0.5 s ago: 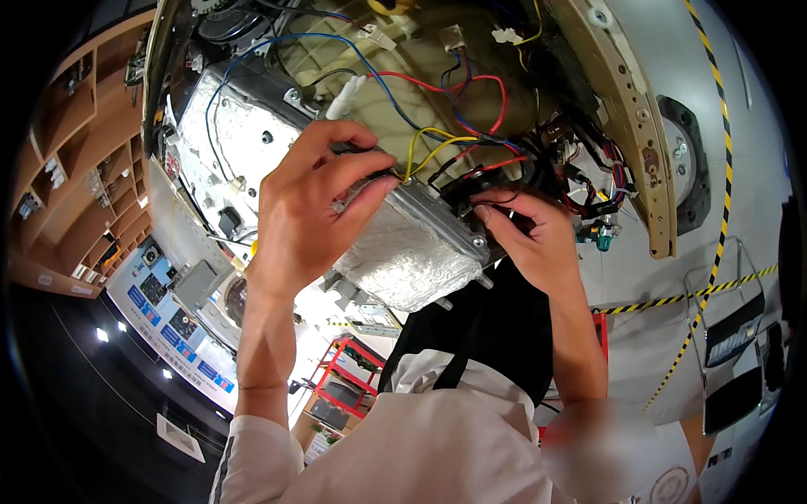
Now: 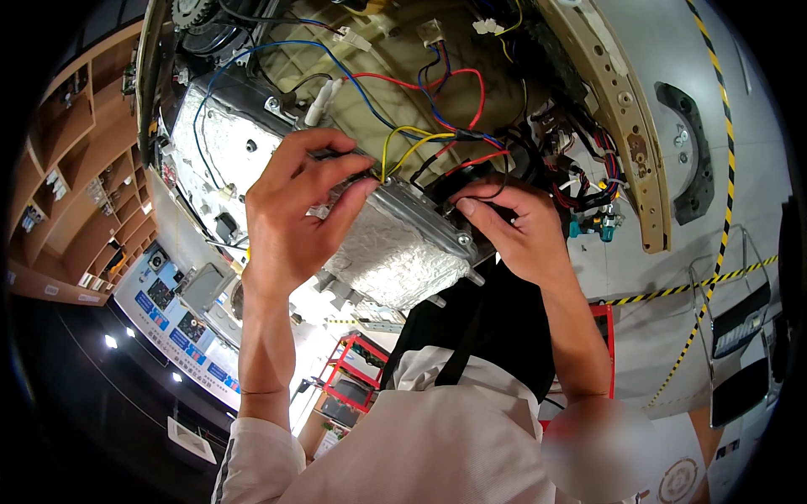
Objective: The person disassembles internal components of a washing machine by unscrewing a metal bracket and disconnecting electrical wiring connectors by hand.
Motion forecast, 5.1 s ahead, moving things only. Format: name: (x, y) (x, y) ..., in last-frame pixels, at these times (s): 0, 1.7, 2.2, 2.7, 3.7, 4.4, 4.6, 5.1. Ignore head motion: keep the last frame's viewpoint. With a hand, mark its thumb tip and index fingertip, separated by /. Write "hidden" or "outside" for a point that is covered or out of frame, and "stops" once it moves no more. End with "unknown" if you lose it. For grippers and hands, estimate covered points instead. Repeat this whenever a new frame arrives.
left hand: (364, 184)/(363, 162) (376, 184)/(374, 167) (377, 183)/(375, 166) (442, 268)/(432, 238) (455, 264)/(436, 225) stops
right hand: (467, 206)/(461, 197) (458, 210)/(457, 205) (460, 211)/(456, 202) (453, 209)/(452, 198) (466, 198)/(467, 195) (472, 190)/(472, 184) (467, 203)/(466, 194) (461, 201)/(458, 193)

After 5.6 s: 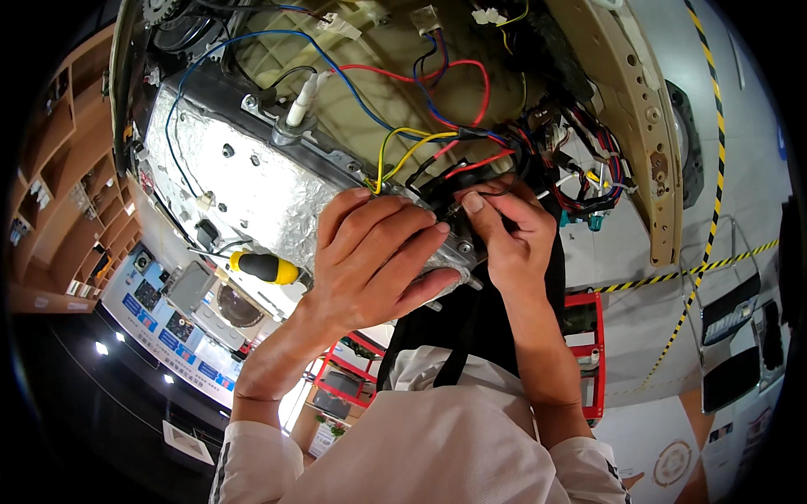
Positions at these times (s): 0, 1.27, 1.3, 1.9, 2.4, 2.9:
thin black wire with terminal connector: (499, 193) (498, 180) (499, 179) (490, 173) (490, 170) (496, 169)
left hand: (449, 268)/(435, 231) (430, 214)/(435, 205) (428, 214)/(434, 204) (430, 209)/(435, 199) (418, 201)/(436, 198) (428, 190)/(446, 189)

